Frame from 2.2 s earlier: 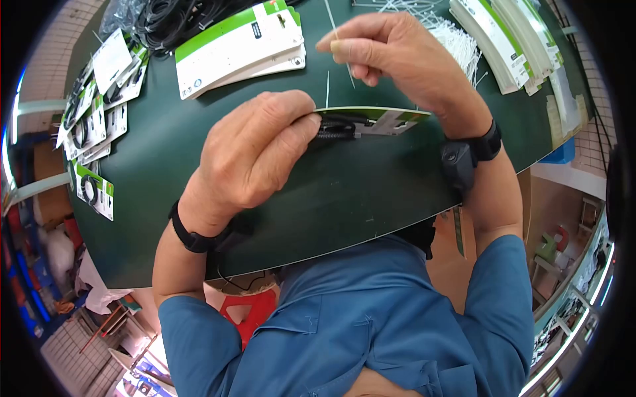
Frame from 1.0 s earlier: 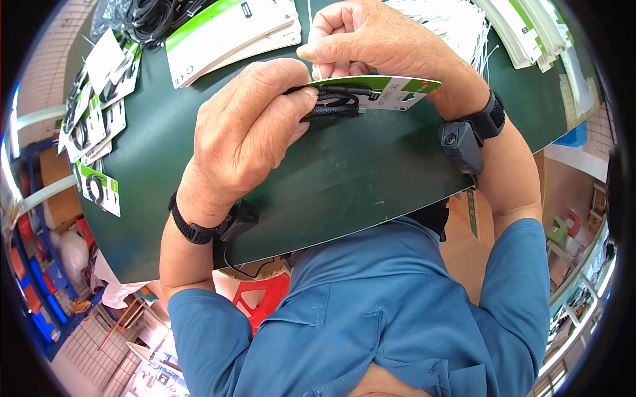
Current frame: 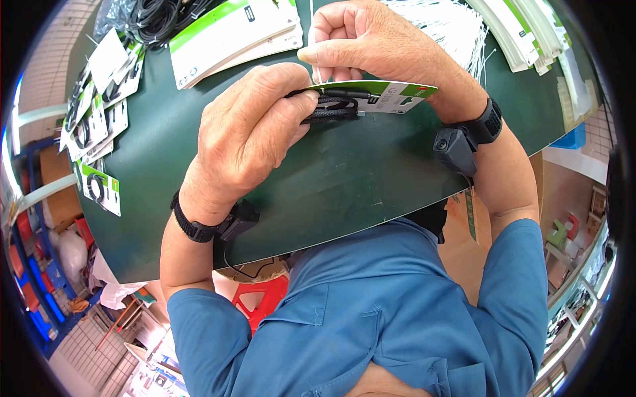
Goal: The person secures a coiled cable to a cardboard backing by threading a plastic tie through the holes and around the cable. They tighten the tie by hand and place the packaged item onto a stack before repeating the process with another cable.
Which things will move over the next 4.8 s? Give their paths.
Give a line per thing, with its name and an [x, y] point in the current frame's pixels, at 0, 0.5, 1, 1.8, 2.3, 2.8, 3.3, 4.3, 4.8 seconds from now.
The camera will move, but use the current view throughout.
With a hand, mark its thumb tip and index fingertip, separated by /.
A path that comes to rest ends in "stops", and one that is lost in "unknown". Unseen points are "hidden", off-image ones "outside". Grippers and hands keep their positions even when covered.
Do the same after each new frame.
green and white card with coiled black cable: [352, 99] [351, 100] [352, 102] [344, 93] [318, 123] [313, 116] [316, 118] [328, 132] [327, 133]
white plastic zip tie: [314, 45] [320, 61] [323, 91] [316, 91] [285, 67] [289, 53] [291, 53] [304, 80] [308, 79]
left hand: [302, 113]/[308, 98] [302, 112]/[309, 98] [307, 117]/[312, 102] [288, 108]/[292, 92] [288, 110]/[287, 98] [292, 97]/[289, 86] [297, 103]/[292, 96] [311, 118]/[311, 98] [313, 121]/[302, 111]
right hand: [304, 54]/[321, 61] [310, 71]/[324, 82] [303, 55]/[299, 75] [319, 34]/[310, 33] [303, 107]/[297, 67] [314, 94]/[291, 62] [290, 68]/[299, 58] [292, 55]/[306, 49] [293, 44]/[311, 39]

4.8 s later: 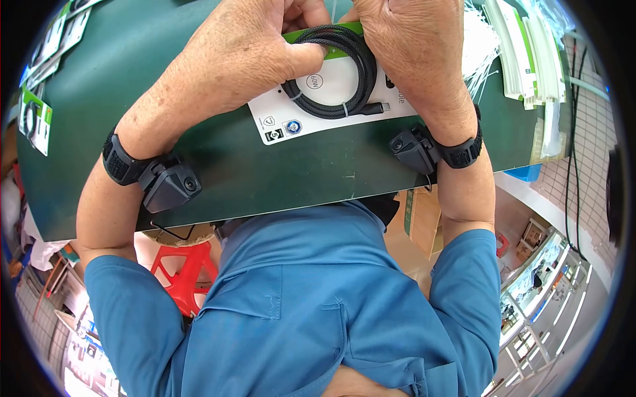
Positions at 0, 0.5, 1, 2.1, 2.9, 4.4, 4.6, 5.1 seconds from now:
green and white card with coiled black cable: [334, 77] [330, 80] [330, 80] [325, 82] [295, 49] [302, 66] [308, 67] [333, 44]
white plastic zip tie: [334, 12] [331, 9] [332, 9] [361, 46] [335, 6] [315, 20] [312, 20] [303, 0]
left hand: [320, 59]/[315, 41] [315, 57]/[306, 44] [315, 57]/[309, 45] [308, 55]/[320, 40] [297, 23]/[306, 7] [296, 43]/[300, 29] [297, 40]/[310, 27] [286, 16]/[302, 2]
right hand: outside outside outside [359, 46]/[319, 28] [343, 37]/[343, 25] [328, 61]/[321, 50] [327, 66]/[327, 54] outside

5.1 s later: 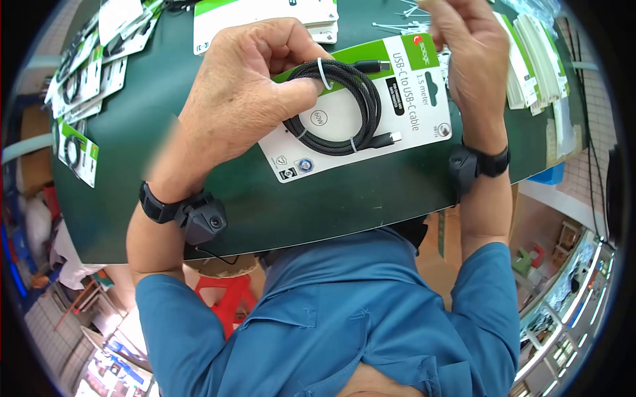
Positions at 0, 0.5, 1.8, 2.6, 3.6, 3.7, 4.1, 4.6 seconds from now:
green and white card with coiled black cable: [350, 107] [357, 100] [366, 130] [332, 13] [331, 38] [331, 41] [328, 41] [335, 42]
white plastic zip tie: [323, 73] [313, 68] [339, 81] [266, 21] hidden hidden hidden hidden
left hand: [312, 88]/[322, 76] [314, 81]/[321, 63] [345, 139]/[358, 101] [296, 16]/outside [328, 49]/outside [329, 52]/[349, 16] [326, 41]/[328, 17] [323, 39]/[321, 13]
right hand: outside [377, 119]/[362, 65] [355, 66]/[364, 65] [391, 23]/[375, 7] [350, 46]/[330, 39] [350, 49]/[328, 42] [350, 42]/[331, 33] [363, 34]/[338, 26]

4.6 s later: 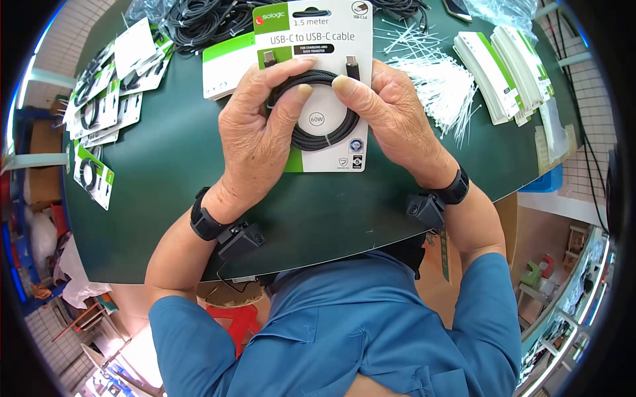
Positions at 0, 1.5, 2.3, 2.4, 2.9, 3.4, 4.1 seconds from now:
green and white card with coiled black cable: [316, 91] [294, 62] [296, 67] [300, 69] [314, 82] [338, 120] [344, 113]
white plastic zip tie: hidden [348, 66] [341, 75] [344, 77] [359, 99] [361, 85] [358, 43]
white plastic zip tie: hidden hidden hidden hidden hidden [392, 59] [427, 37]
left hand: [307, 89]/[304, 67] [269, 68]/outside [271, 72]/[266, 42] [276, 76]/[270, 47] [308, 102]/[298, 62] [328, 127]/[343, 109] [342, 143]/[348, 105]
right hand: [336, 83]/[320, 76] [343, 105]/[355, 86] [406, 53]/[408, 48] [409, 57]/[412, 50] [388, 62]/[392, 59] [396, 56]/[399, 53] [432, 23]/[428, 22]

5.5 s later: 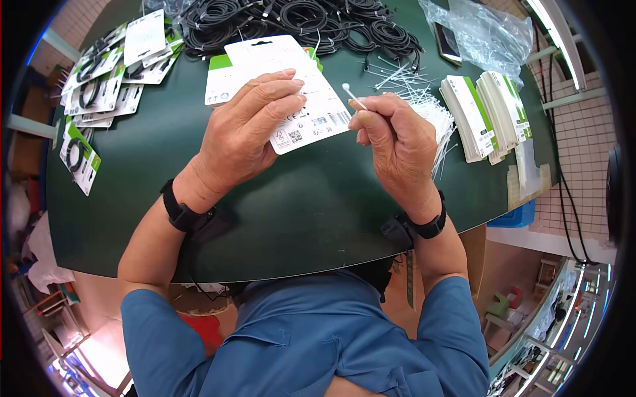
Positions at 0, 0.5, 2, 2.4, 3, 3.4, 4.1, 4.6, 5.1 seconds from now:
green and white card with coiled black cable: [288, 97] [295, 105] [314, 154] [351, 175] [303, 148] [308, 156] [317, 143] [308, 135] [308, 134]
white plastic zip tie: [317, 48] [326, 55] [340, 100] hidden hidden hidden hidden [336, 143] [337, 142]
white plastic zip tie: [360, 104] [400, 140] [376, 162] [383, 127] [311, 130] [305, 143] [326, 137] [322, 154] [314, 162]
left hand: [289, 120]/[302, 99] [297, 129]/[297, 116] [323, 177]/[324, 169] [330, 168]/[337, 148] [280, 95]/[297, 85] [290, 106]/[306, 97] [313, 124]/[317, 96] [295, 112]/[299, 79] unknown
right hand: [355, 116]/[353, 104] [349, 137]/[368, 124] [349, 174]/[344, 161] [373, 152]/[356, 134] [327, 144]/[320, 133] [327, 150]/[314, 141] [338, 145]/[334, 139] [326, 183]/[328, 178] [321, 197]/[322, 190]

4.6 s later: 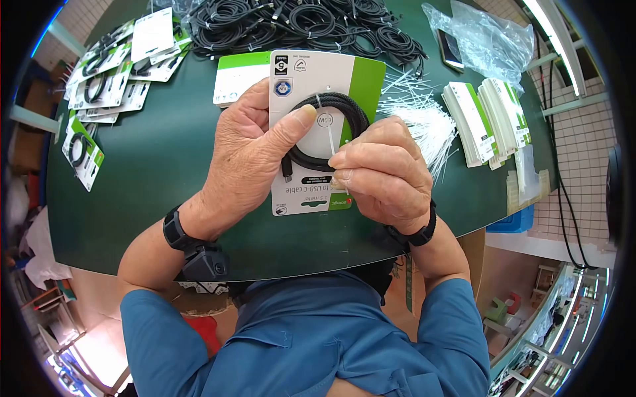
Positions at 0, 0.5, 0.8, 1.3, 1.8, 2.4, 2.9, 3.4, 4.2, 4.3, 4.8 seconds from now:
green and white card with coiled black cable: [320, 135] [320, 135] [320, 135] [320, 139] [324, 146] [330, 161] [327, 157] stops
white plastic zip tie: [347, 144] [347, 143] [347, 143] hidden hidden [357, 170] [355, 167] stops
white plastic zip tie: [333, 154] [325, 162] [324, 166] [324, 165] [329, 184] [362, 113] [357, 133] [351, 139] [348, 142] [348, 142] [352, 146]
right hand: [336, 182]/[339, 177] [330, 196]/[333, 189] [332, 201]/[331, 194] [324, 198]/[330, 191] [329, 178]/[320, 155] [352, 122]/[360, 110] [354, 151]/[344, 137] [351, 146]/[356, 145] [352, 149]/[350, 142] [351, 148]/[350, 142] [353, 137]/[349, 129]

